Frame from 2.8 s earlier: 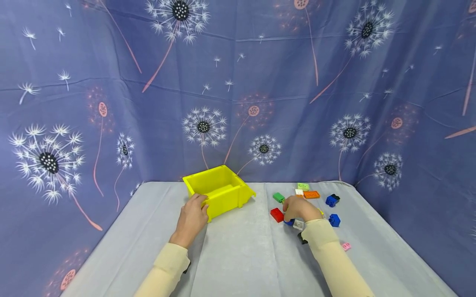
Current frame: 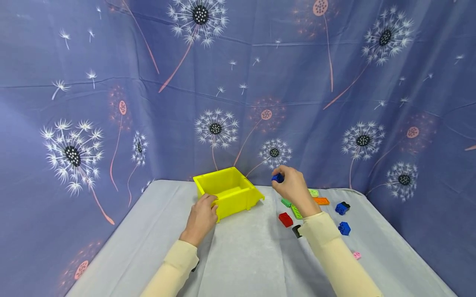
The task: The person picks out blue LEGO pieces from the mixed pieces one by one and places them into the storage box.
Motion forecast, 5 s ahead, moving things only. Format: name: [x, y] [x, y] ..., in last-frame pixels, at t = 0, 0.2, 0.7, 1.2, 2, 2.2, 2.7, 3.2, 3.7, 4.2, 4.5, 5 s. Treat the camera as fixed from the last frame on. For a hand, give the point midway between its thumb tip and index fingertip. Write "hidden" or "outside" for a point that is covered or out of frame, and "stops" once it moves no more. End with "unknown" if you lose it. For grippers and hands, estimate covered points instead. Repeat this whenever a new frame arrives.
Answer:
blue LEGO brick: [277, 177] [271, 175] [251, 170] [236, 173] [226, 182] [222, 190] hidden hidden hidden hidden hidden hidden
right hand: [277, 181] [271, 177] [251, 172] [236, 176] [228, 186] [228, 187] [230, 187] [239, 181] [259, 177] [283, 177] [300, 177] [337, 186]

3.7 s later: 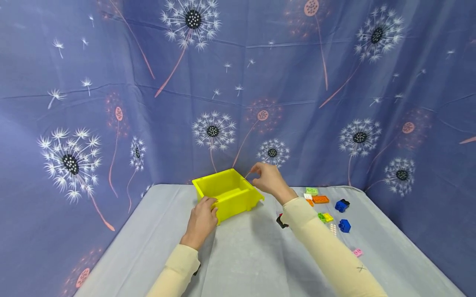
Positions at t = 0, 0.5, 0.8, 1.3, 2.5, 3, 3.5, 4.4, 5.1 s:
blue LEGO brick: [341, 205] [341, 205] [341, 205] [341, 205] hidden hidden [336, 202] [332, 188] [313, 172]
right hand: [257, 178] [281, 176] [298, 177] [335, 184] [345, 207] [344, 210] [344, 210] [339, 192] [317, 174]

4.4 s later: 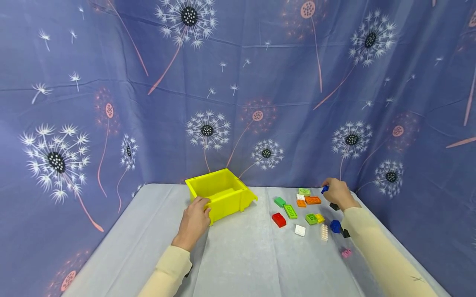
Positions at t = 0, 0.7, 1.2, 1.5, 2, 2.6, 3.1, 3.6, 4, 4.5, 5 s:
blue LEGO brick: [325, 189] [307, 173] [287, 164] [273, 161] [249, 161] [231, 172] [221, 182] hidden hidden hidden hidden
right hand: [331, 193] [311, 175] [289, 164] [275, 162] [252, 163] [233, 176] [224, 186] [224, 188] [224, 188] [239, 182] [259, 177]

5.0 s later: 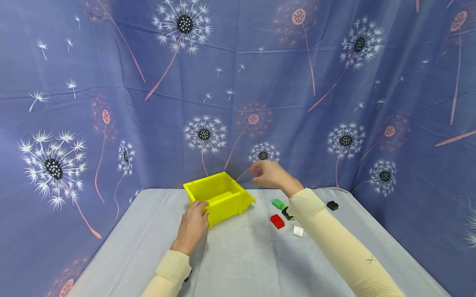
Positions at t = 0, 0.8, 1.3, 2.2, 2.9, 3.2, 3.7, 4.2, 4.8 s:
blue LEGO brick: [333, 225] [333, 225] [333, 225] [333, 225] [333, 226] [332, 220] [324, 196] [307, 189] [253, 197]
right hand: [256, 179] [299, 181] [326, 186] [333, 210] [335, 225] [335, 220] [324, 202] [307, 190] [253, 198]

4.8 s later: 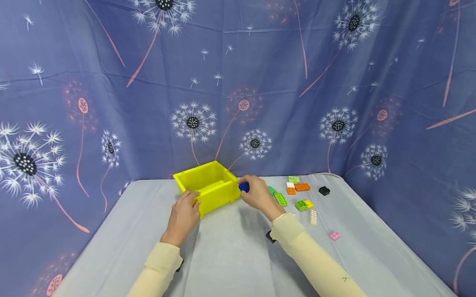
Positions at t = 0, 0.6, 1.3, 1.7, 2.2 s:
blue LEGO brick: [244, 187] [218, 174] [207, 174] [205, 177] hidden
right hand: [245, 189] [218, 177] [210, 177] [209, 180] [208, 183]

